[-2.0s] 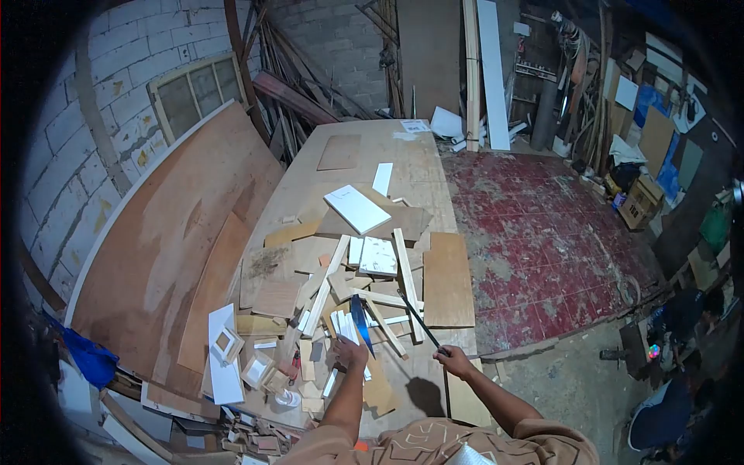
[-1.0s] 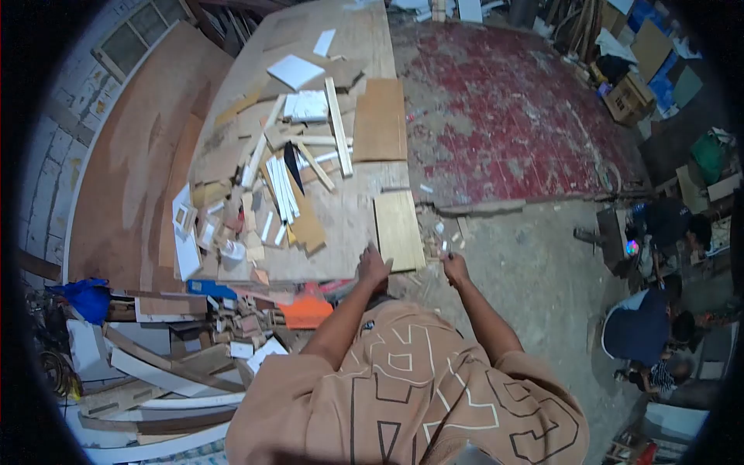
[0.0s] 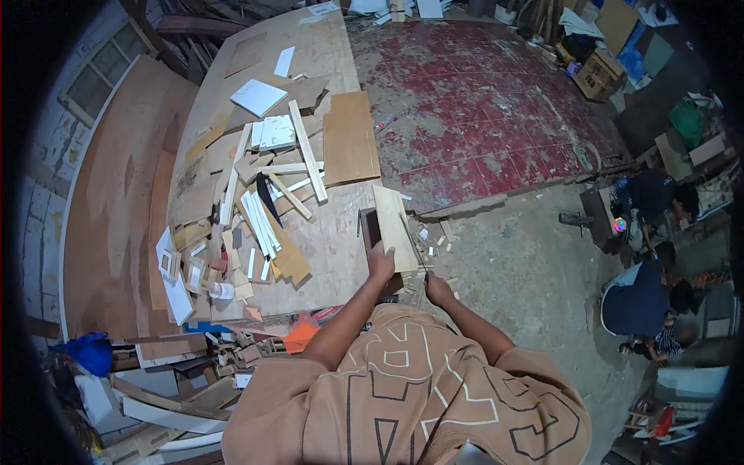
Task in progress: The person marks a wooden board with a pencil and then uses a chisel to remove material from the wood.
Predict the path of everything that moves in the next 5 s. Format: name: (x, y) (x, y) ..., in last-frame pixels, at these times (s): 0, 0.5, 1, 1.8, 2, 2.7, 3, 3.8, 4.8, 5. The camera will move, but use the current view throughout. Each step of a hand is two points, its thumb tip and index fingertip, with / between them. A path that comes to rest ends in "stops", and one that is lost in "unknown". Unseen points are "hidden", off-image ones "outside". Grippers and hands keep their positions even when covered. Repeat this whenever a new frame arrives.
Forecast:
light wooden board: (395, 229) (401, 227) (382, 256) (384, 256) (386, 255) (386, 247) (385, 246) (385, 245) (394, 248) (394, 248)
thin dark saw blade: (413, 242) (412, 239) (439, 267) (411, 223) (414, 223) (415, 219) (415, 218) (415, 217) (467, 302) (447, 308)
left hand: (391, 248)/(389, 243) (400, 243)/(398, 238) (374, 273)/(366, 266) (370, 268)/(361, 259) (370, 268)/(363, 259) (371, 263)/(364, 255) (371, 262)/(364, 254) (371, 260)/(361, 247) (394, 230)/(388, 212) (394, 229)/(388, 210)
right hand: (426, 276)/(430, 273) (428, 274)/(432, 272) (434, 282)/(441, 281) (401, 261)/(410, 259) (400, 260)/(409, 256) (400, 254)/(408, 252) (400, 253)/(407, 251) (399, 251)/(407, 250) (462, 316)/(460, 321) (459, 321)/(457, 325)

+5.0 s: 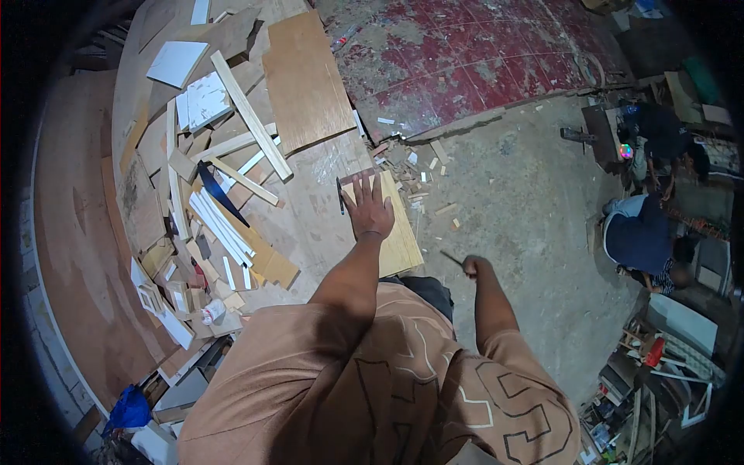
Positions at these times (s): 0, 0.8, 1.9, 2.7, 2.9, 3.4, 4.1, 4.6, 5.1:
thin dark saw blade: (455, 259) (404, 148) (429, 205) (426, 215) (426, 215) (424, 203) (421, 183) (395, 151) (389, 174)
right hand: (468, 274)/(466, 277) (405, 162)/(405, 167) (421, 252)/(434, 256) (423, 264)/(437, 265) (423, 261)/(435, 264) (420, 254)/(428, 255) (413, 234)/(423, 235) (398, 198)/(405, 200) (404, 216)/(408, 204)

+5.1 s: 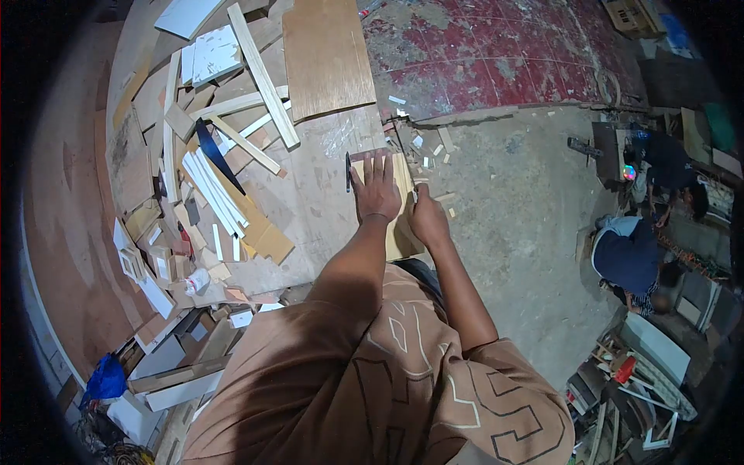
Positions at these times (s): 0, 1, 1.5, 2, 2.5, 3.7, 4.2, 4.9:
thin dark saw blade: (405, 157) (434, 226) (432, 243) (444, 260) (478, 279) (448, 231) (423, 218) (403, 177)
right hand: (415, 204)/(420, 191) (455, 265)/(454, 260) (455, 285)/(454, 278) (465, 305)/(464, 296) (474, 283)/(475, 271) (472, 275)/(475, 265) (422, 229)/(430, 224) (407, 200)/(413, 200)

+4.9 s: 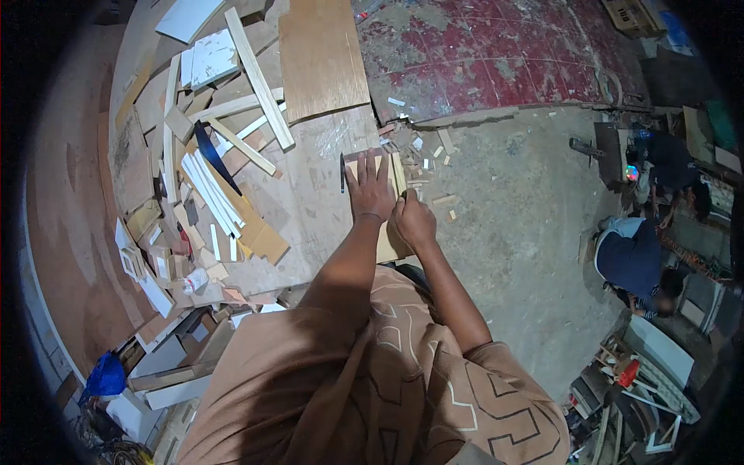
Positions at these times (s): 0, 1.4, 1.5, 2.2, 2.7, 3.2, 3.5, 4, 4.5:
thin dark saw blade: (396, 177) (393, 172) (398, 170) (392, 175) (391, 171) (392, 169) (396, 195) (393, 175) (392, 162)
right hand: (401, 200)/(407, 200) (396, 197)/(403, 199) (400, 193)/(406, 195) (398, 195)/(403, 199) (397, 192)/(402, 199) (397, 185)/(400, 194) (406, 217)/(410, 225) (401, 201)/(403, 207) (393, 185)/(396, 188)

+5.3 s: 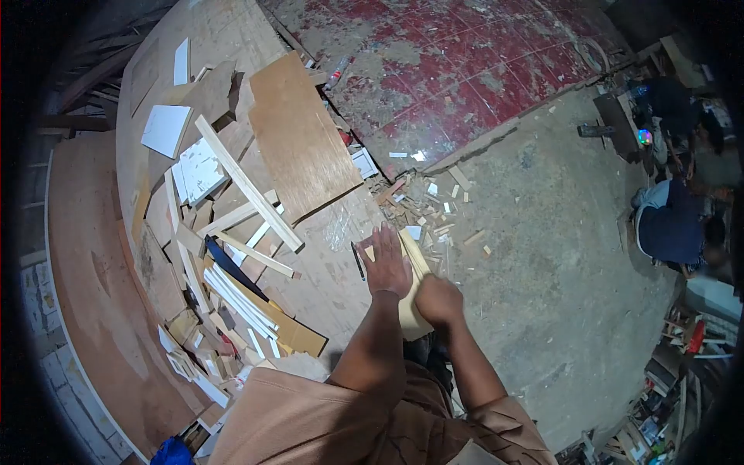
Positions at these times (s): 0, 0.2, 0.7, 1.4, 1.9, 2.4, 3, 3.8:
thin dark saw blade: (410, 258) (420, 288) (418, 284) (421, 286) (421, 288) (413, 265) (413, 268) (422, 291)
right hand: (424, 290)/(429, 292) (434, 316)/(440, 315) (429, 301)/(433, 303) (436, 307)/(440, 309) (432, 308)/(438, 313) (425, 292)/(429, 294) (426, 293)/(429, 295) (437, 310)/(442, 314)

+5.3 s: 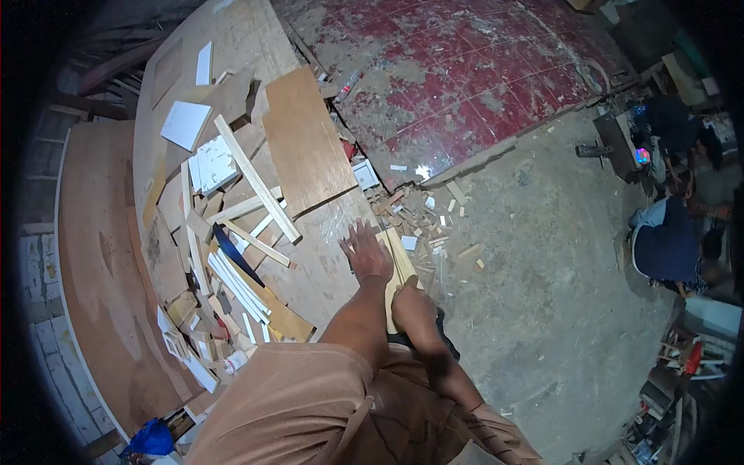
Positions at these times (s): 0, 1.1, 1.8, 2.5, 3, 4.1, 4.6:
light wooden board: (394, 281) (394, 280) (391, 297) (390, 297) (396, 294) (393, 295) hidden
thin dark saw blade: (396, 266) (394, 258) (392, 243) (393, 248) (390, 242) (391, 242) (394, 257)
right hand: (403, 292)/(409, 293) (405, 282)/(411, 280) (396, 266)/(402, 267) (401, 274)/(405, 274) (397, 263)/(402, 265) (398, 264)/(402, 266) (403, 279)/(410, 278)

